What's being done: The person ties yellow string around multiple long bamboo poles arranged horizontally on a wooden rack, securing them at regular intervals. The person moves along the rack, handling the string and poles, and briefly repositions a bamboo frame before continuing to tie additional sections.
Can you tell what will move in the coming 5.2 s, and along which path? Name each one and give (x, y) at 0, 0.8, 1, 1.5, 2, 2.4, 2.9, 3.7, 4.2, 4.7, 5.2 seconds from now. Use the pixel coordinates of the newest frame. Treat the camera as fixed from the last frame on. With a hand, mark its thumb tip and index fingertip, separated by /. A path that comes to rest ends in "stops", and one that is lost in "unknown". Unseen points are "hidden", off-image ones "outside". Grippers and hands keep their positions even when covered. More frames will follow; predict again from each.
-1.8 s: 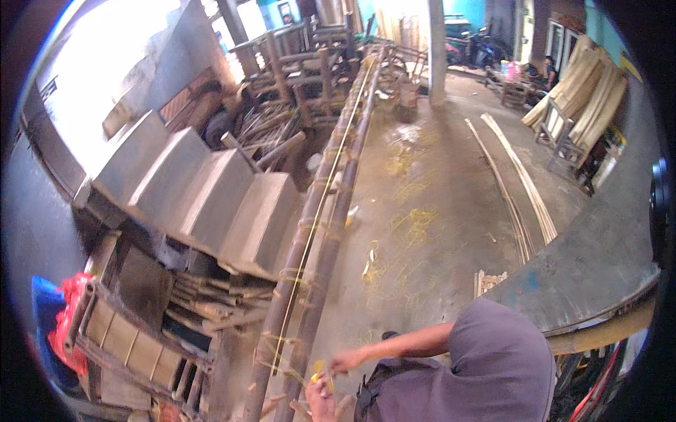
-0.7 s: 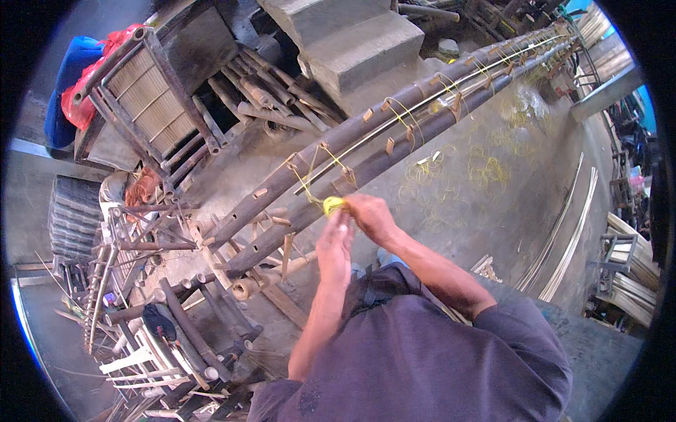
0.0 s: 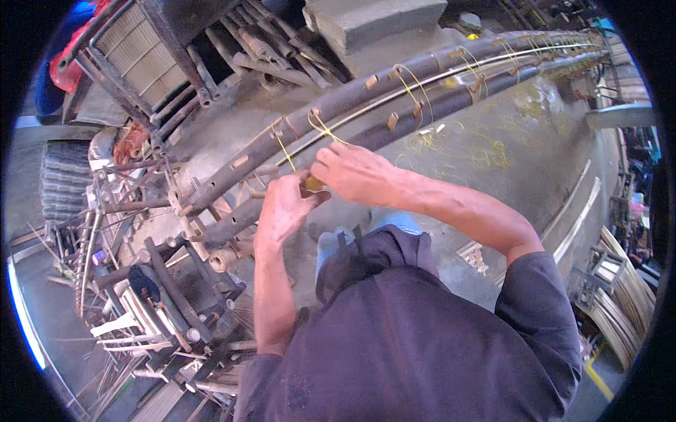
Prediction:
yellow string spool: (313, 184) (336, 121) (342, 116) (347, 78) (337, 45) (337, 45) (337, 45) (337, 45) hidden hidden hidden
left hand: (318, 191)/(317, 181) (367, 152)/(358, 144) (355, 138)/(330, 120) (256, 145)/(269, 116) (393, 201)/(383, 147) (249, 345)/(241, 340) (217, 343)/(213, 338) (139, 282)/(139, 279) (124, 250)/(124, 246) (120, 261)/(122, 259) (121, 250)/(123, 249)
right hand: (322, 183)/(317, 169) (329, 135)/(329, 126) (333, 123)/(332, 137) (331, 95)/(339, 108) (332, 37)/(330, 12) (268, 256)/(264, 249) (181, 257)/(180, 253) (111, 183)/(117, 186) (106, 167)/(118, 172) (107, 167)/(120, 171) (107, 163)/(120, 166)

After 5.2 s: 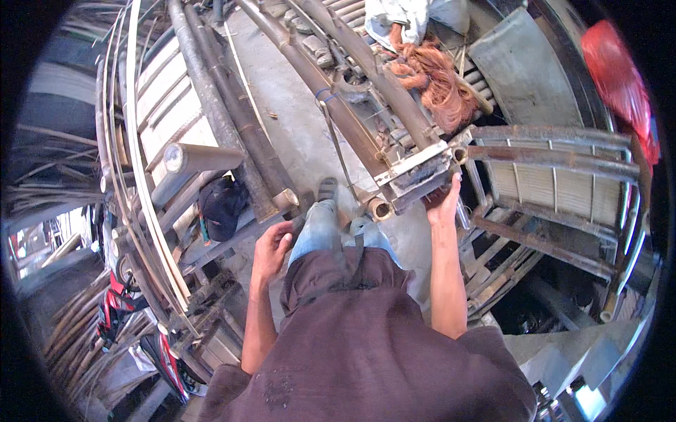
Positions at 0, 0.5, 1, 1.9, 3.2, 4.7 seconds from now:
left hand: (289, 236)/(290, 225) (204, 180)/(201, 170) (195, 147)/(186, 133) (190, 153)/(186, 140) (200, 167)/(196, 160) (260, 12)/(269, 20)
right hand: (458, 175)/(439, 171) (466, 179)/(446, 170) (482, 171)/(471, 164) (482, 161)/(469, 155) (462, 137)/(465, 146) outside

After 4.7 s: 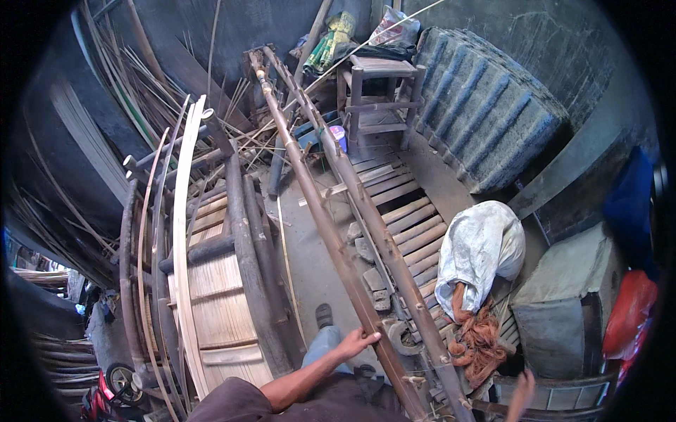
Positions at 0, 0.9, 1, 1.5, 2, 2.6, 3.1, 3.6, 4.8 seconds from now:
left hand: (377, 335)/(376, 330) (287, 156)/(291, 163) (291, 151)/(293, 159) (300, 152)/(302, 160) (276, 123)/(277, 127) (254, 58)/(256, 56) stops
right hand: (520, 375)/(527, 367) (404, 286)/(416, 265) (403, 293)/(415, 273) (386, 153)/(397, 144) (323, 130)/(331, 123) (320, 131)/(333, 131) (317, 121)/(329, 129) (324, 136)/(337, 144) (324, 137)/(336, 144)

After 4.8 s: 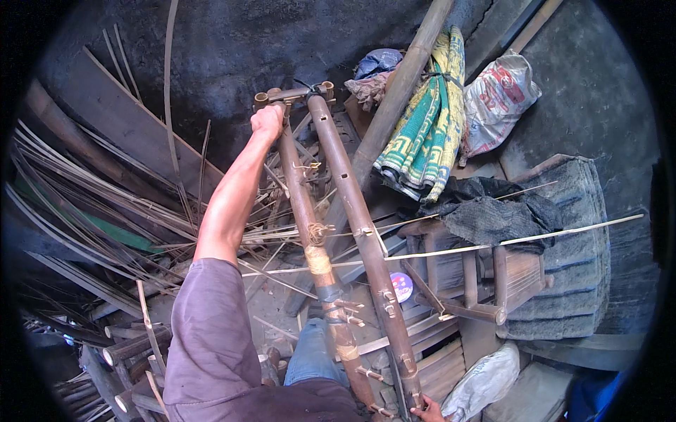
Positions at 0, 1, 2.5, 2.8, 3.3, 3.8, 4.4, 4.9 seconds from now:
short piece of brown twine: (281, 109) (278, 100) (276, 213) (284, 228) (296, 251) (308, 273) (293, 258) hidden
left hand: (276, 121)/(273, 118) (276, 94)/(276, 89) (273, 200)/(275, 187) (267, 236)/(274, 233) (291, 246)/(298, 243) (293, 264)/(314, 265) (278, 244)/(288, 255) (301, 229)/(307, 213)
right hand: (411, 409)/(417, 397) (408, 407)/(417, 394) (404, 249)/(402, 238) (374, 229)/(371, 221) (373, 223)/(375, 219) (310, 280)/(311, 273) (326, 230)/(322, 228) (325, 227)/(328, 216)

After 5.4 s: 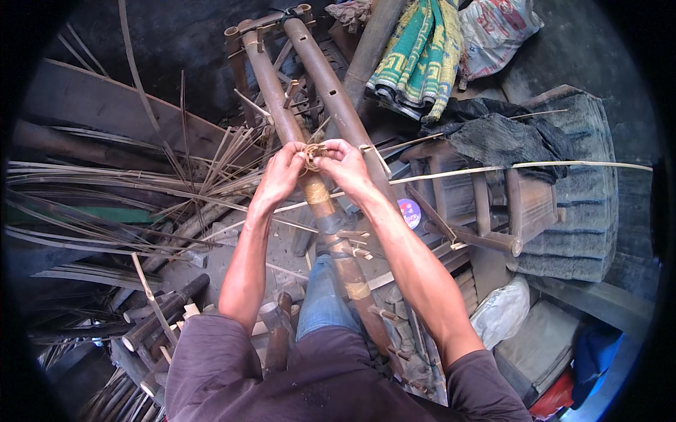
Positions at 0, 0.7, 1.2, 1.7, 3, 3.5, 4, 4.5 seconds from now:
tangled bundle of brown twine: (312, 156) (322, 152) (337, 116) (319, 222) (343, 252) (312, 235) hidden hidden
left hand: (300, 153)/(305, 152) (305, 147)/(310, 149) (307, 152)/(317, 150) (301, 205)/(321, 199) (341, 231)/(354, 231) (307, 206)/(321, 221) (352, 245)/(350, 254) (302, 139)/(294, 134)
right hand: (316, 160)/(319, 148) (324, 151)/(330, 144) (346, 115)/(349, 109) (331, 225)/(328, 215) (354, 139)/(353, 139) (362, 249)/(368, 236) (369, 319)/(390, 289) (414, 376)/(419, 368)

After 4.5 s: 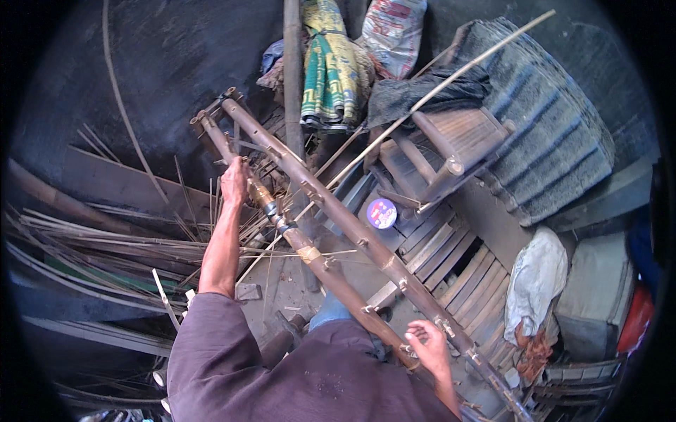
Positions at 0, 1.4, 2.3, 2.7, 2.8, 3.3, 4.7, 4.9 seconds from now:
left hand: (245, 164)/(240, 163) (295, 193)/(293, 176) (504, 276)/(499, 262) (541, 348)/(534, 339) (542, 374)/(534, 371) outside outside outside
right hand: (407, 335)/(410, 325) (436, 388)/(438, 386) (470, 407)/(464, 404) (474, 406)/(464, 401) (475, 407)/(463, 400) (465, 399)/(455, 386) outside outside

